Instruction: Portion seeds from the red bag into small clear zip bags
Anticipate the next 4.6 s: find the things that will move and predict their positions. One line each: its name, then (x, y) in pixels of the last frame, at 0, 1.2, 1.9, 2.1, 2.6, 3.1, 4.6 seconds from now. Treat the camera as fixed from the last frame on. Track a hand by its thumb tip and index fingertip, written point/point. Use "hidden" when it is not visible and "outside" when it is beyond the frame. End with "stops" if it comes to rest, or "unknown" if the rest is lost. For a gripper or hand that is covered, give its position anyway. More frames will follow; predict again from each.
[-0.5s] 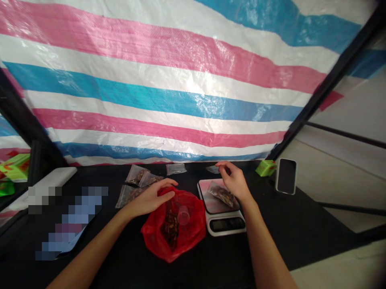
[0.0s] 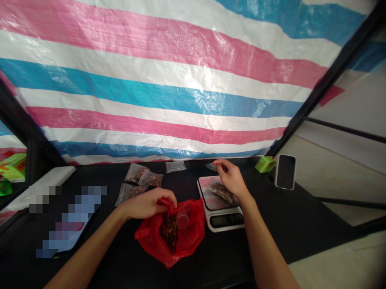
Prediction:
small clear zip bag: (221, 191) (198, 206) (186, 211) (215, 193) (219, 191) (219, 191) (191, 210)
left hand: (168, 211)/(175, 211) (166, 180)/(166, 180) (161, 180)/(163, 178) (162, 179)/(163, 178) (159, 177)/(161, 177) (159, 180)/(164, 183) (154, 177)/(159, 180)
right hand: (218, 165)/(212, 164) (200, 212)/(190, 193) (185, 213)/(175, 197) (207, 196)/(204, 183) (245, 184)/(242, 180) (250, 187)/(246, 184) (190, 215)/(176, 201)

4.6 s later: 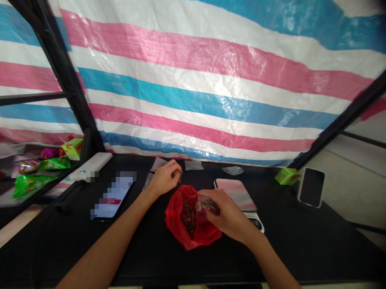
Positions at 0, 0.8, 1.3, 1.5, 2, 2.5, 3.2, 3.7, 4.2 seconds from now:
small clear zip bag: (209, 206) (236, 195) (236, 195) (236, 195) (236, 195) (236, 190) (192, 178) (195, 179) (195, 180)
left hand: (177, 171)/(181, 174) (178, 172)/(182, 175) (177, 172)/(181, 175) (178, 172)/(181, 176) (178, 171)/(180, 175) (181, 172)/(186, 170) (188, 170)/(192, 169) (192, 174)/(192, 174) (193, 174)/(193, 175)
right hand: (209, 209)/(197, 194) (247, 192)/(244, 178) (268, 192)/(260, 189) (266, 192)/(259, 191) (264, 192)/(255, 192) (238, 192)/(236, 182) (198, 176)/(198, 167) (201, 172)/(201, 166) (203, 175)/(202, 165)

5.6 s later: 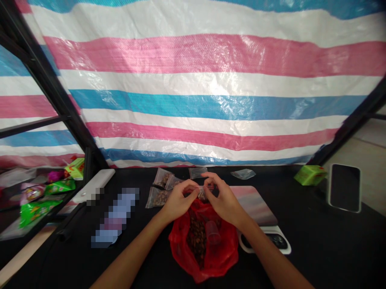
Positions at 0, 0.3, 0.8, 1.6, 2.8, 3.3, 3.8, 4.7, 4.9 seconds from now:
red plastic bag of seeds: (203, 242) (203, 242) (203, 242) (203, 242) (207, 258) (205, 257) (205, 258) (203, 252) (204, 250)
small clear measuring cup: (212, 233) (212, 233) (212, 233) (212, 233) (220, 253) (220, 264) (217, 261) (213, 256) (215, 253)
small clear zip bag: (203, 193) (203, 189) (177, 185) (178, 186) (173, 183) stops
small clear zip bag: (197, 173) (197, 173) (197, 173) (198, 173) (190, 222) (188, 215) (185, 212) (189, 209) (190, 208)
left hand: (201, 189)/(201, 190) (201, 190)/(199, 196) (172, 179)/(171, 181) (172, 175)/(175, 170) (191, 249)/(200, 216) (182, 238)/(203, 213) (184, 238)/(206, 209) (193, 225)/(205, 207) (194, 224)/(206, 207)
right hand: (206, 188)/(201, 176) (203, 191)/(198, 179) (210, 182)/(205, 174) (202, 182)/(197, 177) (226, 247)/(205, 239) (235, 264)/(202, 255) unknown

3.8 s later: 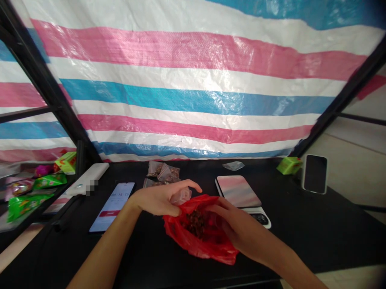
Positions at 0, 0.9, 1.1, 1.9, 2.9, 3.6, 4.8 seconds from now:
red plastic bag of seeds: (201, 230) (198, 228) (199, 227) (199, 223) (204, 218) (204, 218) hidden
small clear measuring cup: (209, 236) (206, 234) (207, 232) hidden (198, 174) (197, 176) (196, 217)
small clear zip bag: (182, 196) (185, 195) (185, 194) (187, 188) (187, 178) (188, 182) hidden
left hand: (181, 217)/(201, 193) (189, 208)/(199, 193) (190, 207)/(200, 193) (199, 199)/(204, 188) (197, 184)/(193, 177) (200, 183)/(199, 177) unknown

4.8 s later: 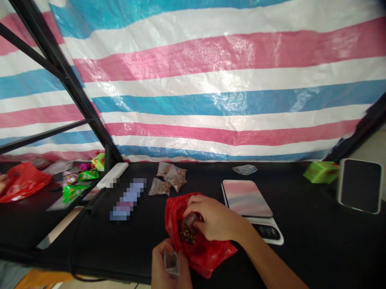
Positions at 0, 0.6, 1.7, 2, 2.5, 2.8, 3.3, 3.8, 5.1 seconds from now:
small clear measuring cup: (191, 219) (189, 220) (191, 185) (190, 188) (194, 201) (195, 211) (193, 222) (192, 222) (188, 220)
small clear zip bag: hidden (160, 267) (188, 188) (185, 190) (170, 174) (178, 272) (177, 260) (173, 263) hidden
right hand: (200, 224)/(185, 222) (193, 224)/(182, 220) (200, 190)/(187, 185) (194, 193)/(189, 182) (203, 201)/(191, 199) (205, 209)/(191, 211) (206, 220)/(191, 223) (201, 227)/(187, 222) (195, 222)/(183, 218)

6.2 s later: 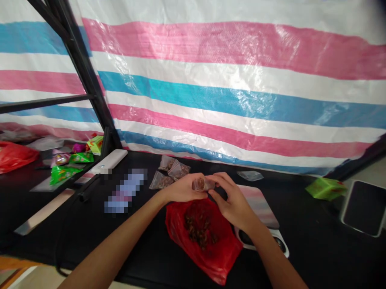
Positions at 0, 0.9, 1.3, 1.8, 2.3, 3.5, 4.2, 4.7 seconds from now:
red plastic bag of seeds: (203, 237) (203, 237) (203, 237) (202, 248) (200, 246) (196, 247) (215, 262) (215, 262)
small clear measuring cup: (208, 184) (211, 179) (199, 209) (197, 227) (195, 226) (193, 219) (198, 227) (196, 232)
small clear zip bag: (198, 185) (191, 179) (152, 173) (175, 252) (171, 254) (158, 264) (189, 234) (186, 233)
left hand: (206, 197)/(207, 190) (201, 184)/(200, 180) (165, 170)/(160, 170) (190, 241)/(179, 247) (189, 243)/(174, 246) (178, 246)/(164, 246) (204, 232)/(195, 218) (203, 228)/(194, 214)
right hand: (213, 189)/(205, 179) (216, 185)/(210, 171) (207, 212)/(193, 204) (207, 232)/(191, 229) (202, 232)/(188, 226) (200, 225)/(189, 217) (201, 235)/(189, 217) (200, 229)/(191, 230)

